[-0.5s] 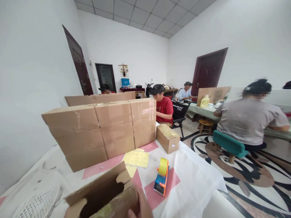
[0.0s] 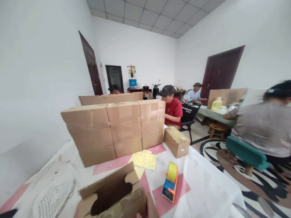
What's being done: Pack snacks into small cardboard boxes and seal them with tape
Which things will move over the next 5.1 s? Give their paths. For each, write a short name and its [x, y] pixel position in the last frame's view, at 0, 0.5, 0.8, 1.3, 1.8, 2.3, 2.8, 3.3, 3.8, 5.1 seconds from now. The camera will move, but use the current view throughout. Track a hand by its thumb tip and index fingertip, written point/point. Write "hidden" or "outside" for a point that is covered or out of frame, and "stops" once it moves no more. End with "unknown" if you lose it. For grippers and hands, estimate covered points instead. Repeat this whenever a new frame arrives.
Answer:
small cardboard box with torn, taped flaps: [118, 202] [123, 207] [124, 206] [124, 202] [121, 208] outside outside outside [118, 211] [120, 197]
purple soft packet: hidden [107, 181] [106, 180] [66, 192] [89, 190] [102, 213] [115, 176] [117, 215] [114, 199] [116, 184]

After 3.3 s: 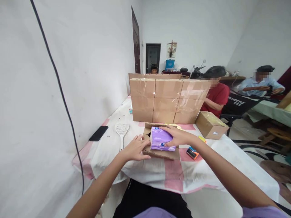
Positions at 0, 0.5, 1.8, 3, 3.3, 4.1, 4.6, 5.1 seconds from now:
small cardboard box with torn, taped flaps: [161, 145] [160, 141] [160, 137] stops
purple soft packet: [162, 139] [159, 134] [159, 130] hidden hidden hidden hidden hidden
left hand: [150, 159]/[149, 147] [145, 140]/[145, 137] [146, 130]/[147, 123] [158, 135]/[159, 137] [159, 134]/[158, 137] [155, 124]/[154, 128] [145, 124]/[144, 127] [148, 162]/[152, 161]
right hand: [165, 146]/[159, 128] [159, 136]/[157, 125] [179, 127]/[174, 122] [196, 141]/[196, 143] [198, 141]/[205, 142] [166, 141]/[165, 139] [165, 141]/[166, 134] [153, 161]/[152, 164]

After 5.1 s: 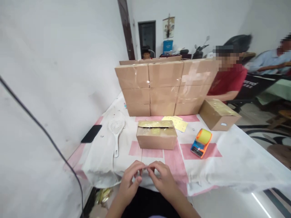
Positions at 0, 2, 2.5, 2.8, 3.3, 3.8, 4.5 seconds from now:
orange and blue tape dispenser: [201, 143] [201, 143] [201, 143] [201, 143] [192, 158] [188, 171] [200, 166]

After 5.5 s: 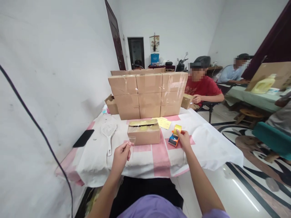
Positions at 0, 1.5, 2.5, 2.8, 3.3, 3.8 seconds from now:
small cardboard box with torn, taped flaps: [144, 132] [144, 131] [145, 126] [149, 119] [208, 125] [191, 110]
left hand: [131, 142]/[134, 145] [142, 136]/[144, 129] [133, 133]/[131, 128] [138, 122]/[135, 117] [161, 130]/[159, 129] unknown
right hand: [177, 128]/[177, 129] [146, 120]/[147, 116] [154, 135]/[152, 118] [158, 132]/[164, 109] [207, 128]/[217, 124] [188, 114]/[198, 111]

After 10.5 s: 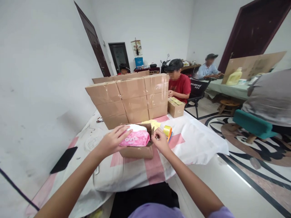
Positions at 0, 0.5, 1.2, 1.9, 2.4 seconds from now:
small cardboard box with notched flaps: [137, 145] [137, 142] [135, 139] [131, 138] [128, 137]
left hand: [126, 141]/[132, 130] [131, 136]/[139, 132] [127, 134]/[139, 133] [110, 139]/[114, 131] [119, 130]/[125, 131]
right hand: [153, 136]/[156, 139] [152, 139]/[155, 140] [152, 137]/[155, 139] [152, 136]/[151, 129] [145, 137]/[141, 136]

